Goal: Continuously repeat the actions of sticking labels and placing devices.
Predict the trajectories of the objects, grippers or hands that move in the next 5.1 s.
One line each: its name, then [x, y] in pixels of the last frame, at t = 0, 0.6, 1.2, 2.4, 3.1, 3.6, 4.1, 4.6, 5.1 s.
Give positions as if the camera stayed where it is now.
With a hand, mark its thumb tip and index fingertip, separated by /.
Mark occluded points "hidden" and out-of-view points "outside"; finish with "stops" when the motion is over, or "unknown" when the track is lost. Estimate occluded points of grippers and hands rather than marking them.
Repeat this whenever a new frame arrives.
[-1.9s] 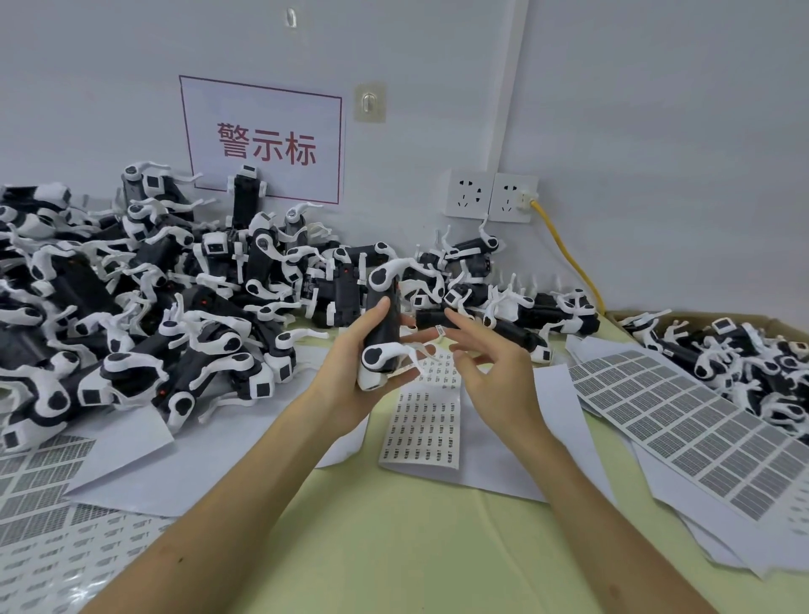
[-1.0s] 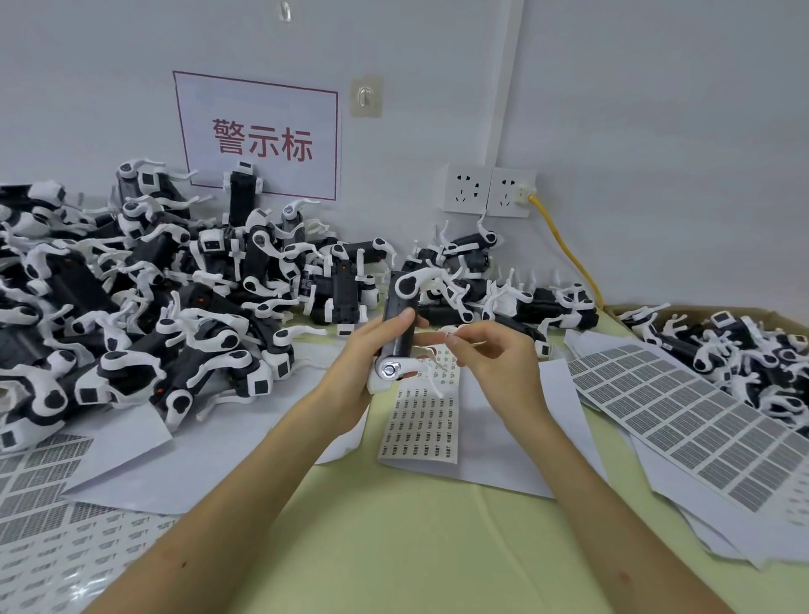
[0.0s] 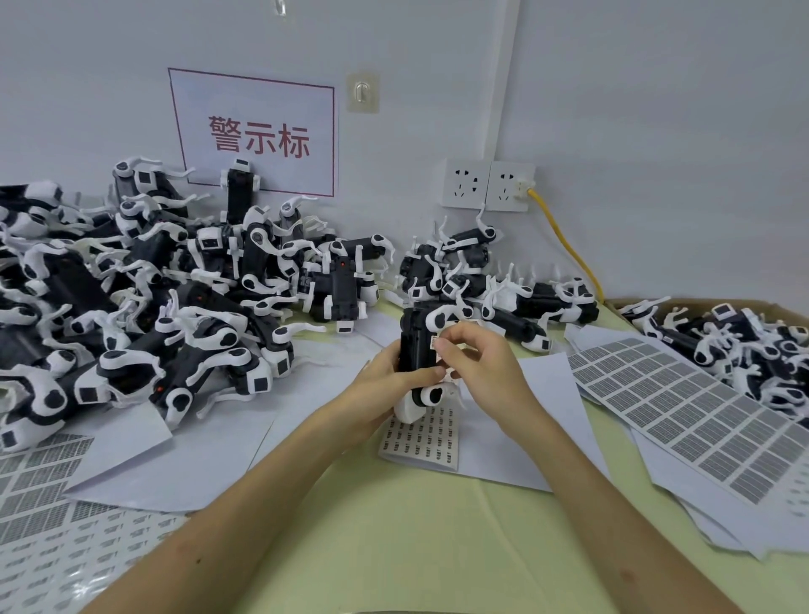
black and white robot dog toy: [417, 353] [418, 354] [414, 352] [424, 360] [427, 361] [430, 362] [426, 355] [419, 346] [450, 356]
left hand: [443, 375]/[439, 349] [446, 374]/[438, 346] [440, 370]/[443, 355] [438, 388]/[444, 382] [439, 389]/[448, 376] [444, 391]/[453, 376] [444, 382]/[443, 363] [413, 329]/[426, 361] [397, 307]/[442, 351]
right hand: [437, 340]/[434, 349] [439, 340]/[435, 349] [434, 335]/[435, 365] [434, 348]/[455, 370] [444, 344]/[466, 363] [449, 355]/[463, 375] [448, 357]/[466, 377] [463, 320]/[460, 308] [491, 325]/[485, 338]

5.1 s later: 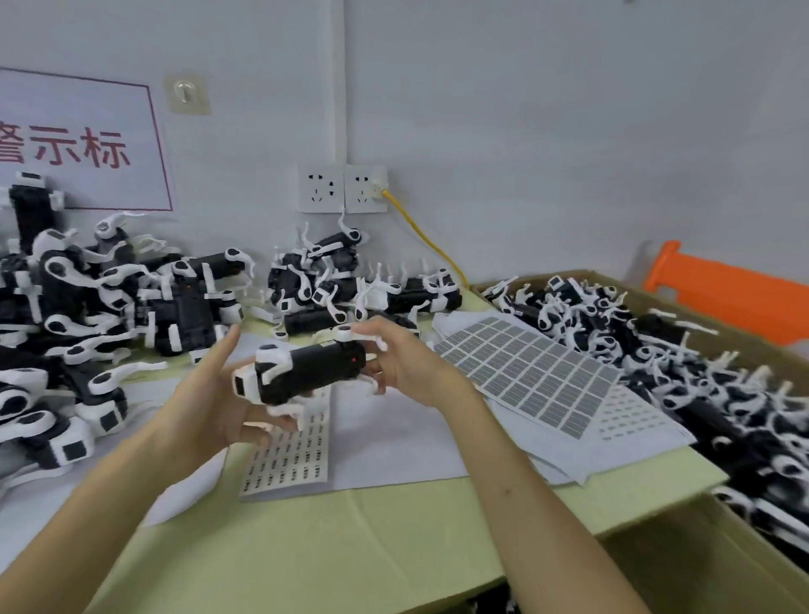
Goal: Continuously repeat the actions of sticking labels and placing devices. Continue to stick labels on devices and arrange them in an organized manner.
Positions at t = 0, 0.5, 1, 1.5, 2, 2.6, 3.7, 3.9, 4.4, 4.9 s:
black and white robot dog toy: hidden hidden hidden [150, 326] [136, 340] [278, 333] [287, 327] [276, 334] [299, 356] [306, 360]
left hand: [244, 327]/[304, 364] [206, 336]/[243, 345] [114, 360]/[171, 356] [108, 369]/[158, 370] [168, 352]/[204, 351] [255, 355]/[250, 392] [277, 328]/[312, 339] [239, 321]/[296, 332] [295, 355]/[312, 348] [290, 347]/[320, 343]
right hand: [349, 330]/[346, 343] [411, 311]/[392, 311] [373, 334]/[359, 336] [364, 338]/[350, 343] [361, 341]/[345, 346] [319, 338]/[316, 303] [306, 340]/[316, 329] [289, 368]/[303, 336] [301, 342]/[304, 348] [312, 330]/[306, 348]

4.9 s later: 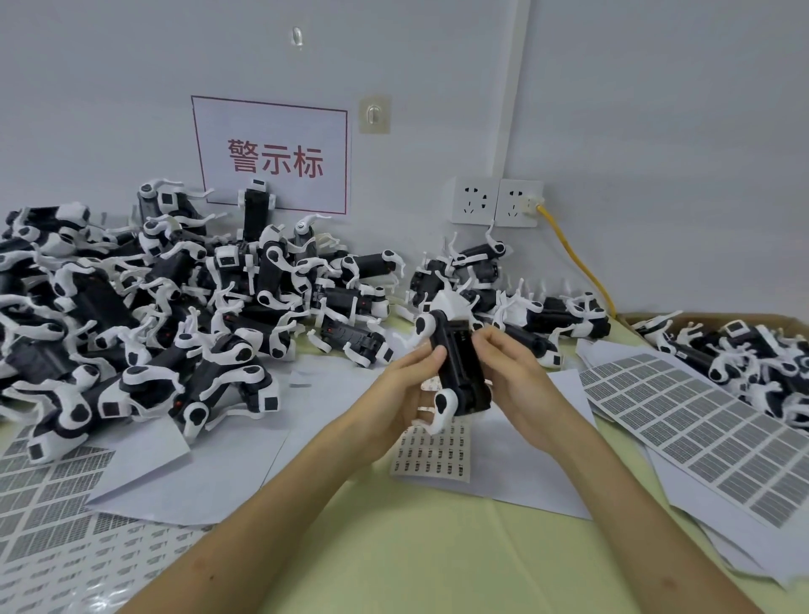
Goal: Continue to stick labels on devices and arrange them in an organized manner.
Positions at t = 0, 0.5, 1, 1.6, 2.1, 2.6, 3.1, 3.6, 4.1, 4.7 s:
black and white robot dog toy: [459, 363] [382, 335] [398, 341] [412, 347] [415, 348] [415, 349] [429, 353] [426, 351] [417, 342] [413, 344]
folded sheet of small labels: [434, 433] [434, 433] [436, 385] [436, 390] [439, 395] [438, 397] [448, 400] [448, 396] [430, 426] [430, 426]
small white label sticker: hidden hidden hidden hidden hidden hidden [460, 351] [467, 350] [480, 339] [461, 343]
left hand: [451, 349]/[472, 350] [387, 316]/[400, 343] [407, 318]/[422, 322] [419, 329]/[445, 340] [422, 327]/[446, 339] [422, 331]/[445, 356] [441, 339]/[458, 352] [438, 340]/[455, 354] [430, 333]/[437, 336] [414, 319]/[446, 328]
right hand: [468, 336]/[458, 352] [458, 383]/[466, 374] [463, 373]/[460, 348] [449, 375]/[449, 354] [454, 360]/[458, 363] [446, 374]/[448, 364] [462, 349]/[466, 359] [466, 351]/[470, 352] [488, 340]/[490, 338] [465, 361]/[463, 325]

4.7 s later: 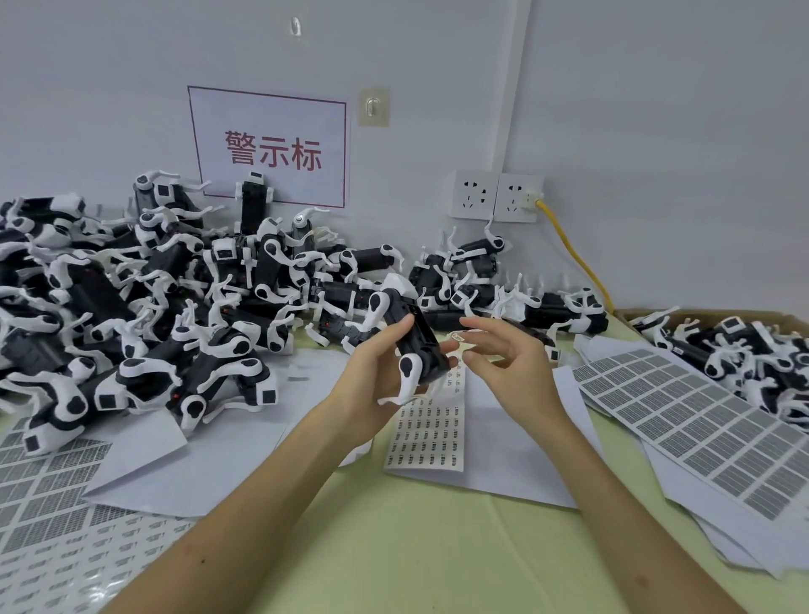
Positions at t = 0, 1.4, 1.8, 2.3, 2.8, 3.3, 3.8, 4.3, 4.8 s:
black and white robot dog toy: [412, 338] [422, 341] [429, 349] [432, 354] [432, 356] [408, 340] [406, 330] [479, 300] [448, 359]
small white label sticker: [460, 337] [462, 339] [455, 351] [454, 358] [452, 362] hidden hidden hidden hidden
left hand: [413, 312]/[445, 322] [428, 325]/[450, 333] [440, 343]/[447, 338] [444, 353]/[444, 349] [448, 351]/[445, 348] [422, 334]/[424, 340] [414, 318]/[422, 328] [390, 312]/[406, 337] [453, 361]/[459, 359]
right hand: [463, 355]/[462, 319] [477, 338]/[462, 338] [465, 345]/[459, 348] [457, 356]/[462, 360] [454, 365]/[460, 371] [436, 358]/[454, 337] [430, 364]/[453, 323] [522, 317]/[538, 308] [476, 330]/[494, 314]

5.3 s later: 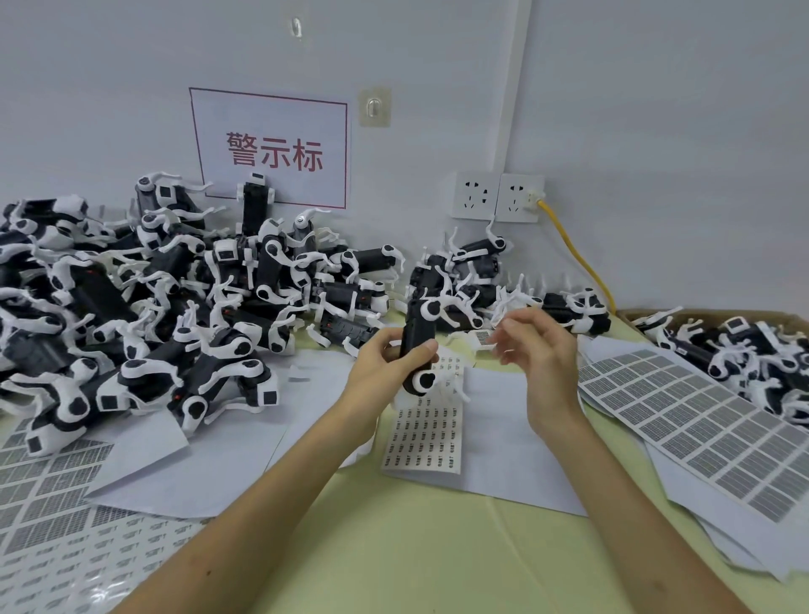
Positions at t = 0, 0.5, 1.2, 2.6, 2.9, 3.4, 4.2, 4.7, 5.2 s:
black and white robot dog toy: [420, 337] [429, 350] [431, 351] [422, 357] [421, 363] [418, 361] [431, 360] [475, 358] hidden
small white label sticker: [493, 329] [449, 344] [449, 346] hidden hidden hidden hidden hidden hidden
left hand: [435, 342]/[425, 339] [457, 359]/[429, 335] [459, 365]/[429, 336] [431, 335]/[432, 357] [421, 344]/[434, 365] [417, 341]/[432, 367] [434, 341]/[449, 365] [342, 308]/[313, 285] [299, 355]/[300, 325]
right hand: [502, 323]/[499, 327] [451, 349]/[449, 354] [452, 347]/[448, 352] [449, 352]/[442, 375] [458, 348]/[451, 371] [462, 345]/[453, 368] [481, 319]/[460, 330] [507, 331]/[492, 344] [589, 308]/[550, 302]

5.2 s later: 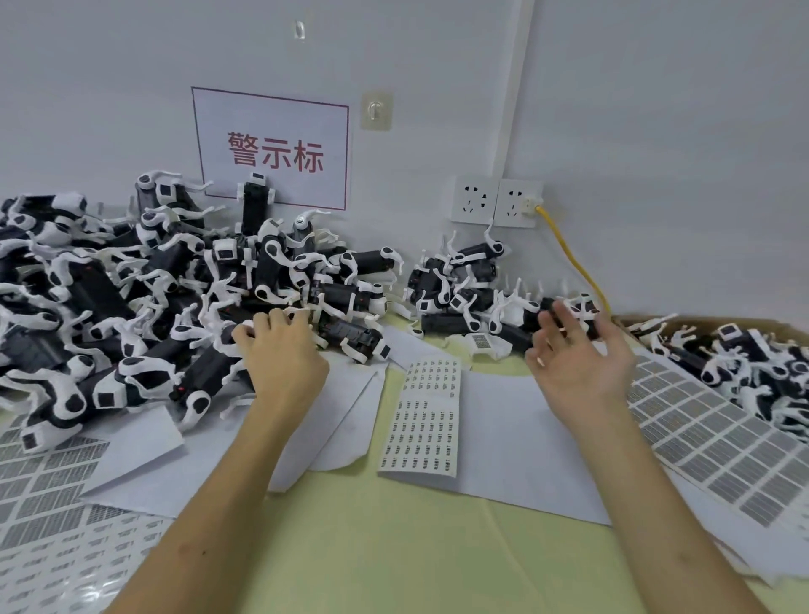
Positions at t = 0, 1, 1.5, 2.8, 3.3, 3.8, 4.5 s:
black and white robot dog toy: [259, 319] [263, 322] [260, 328] [364, 261] [443, 347] [425, 360] [422, 350]
left hand: [297, 355]/[298, 326] [288, 343]/[272, 308] [269, 332]/[273, 302] [350, 217]/[331, 188] [417, 320]/[398, 308] [407, 325]/[407, 338] [399, 319]/[397, 336]
right hand: [585, 313]/[547, 306] [546, 318]/[522, 322] [548, 317]/[525, 321] [512, 321]/[484, 322] [466, 338]/[445, 336] [470, 334]/[440, 332] [446, 356]/[453, 316]

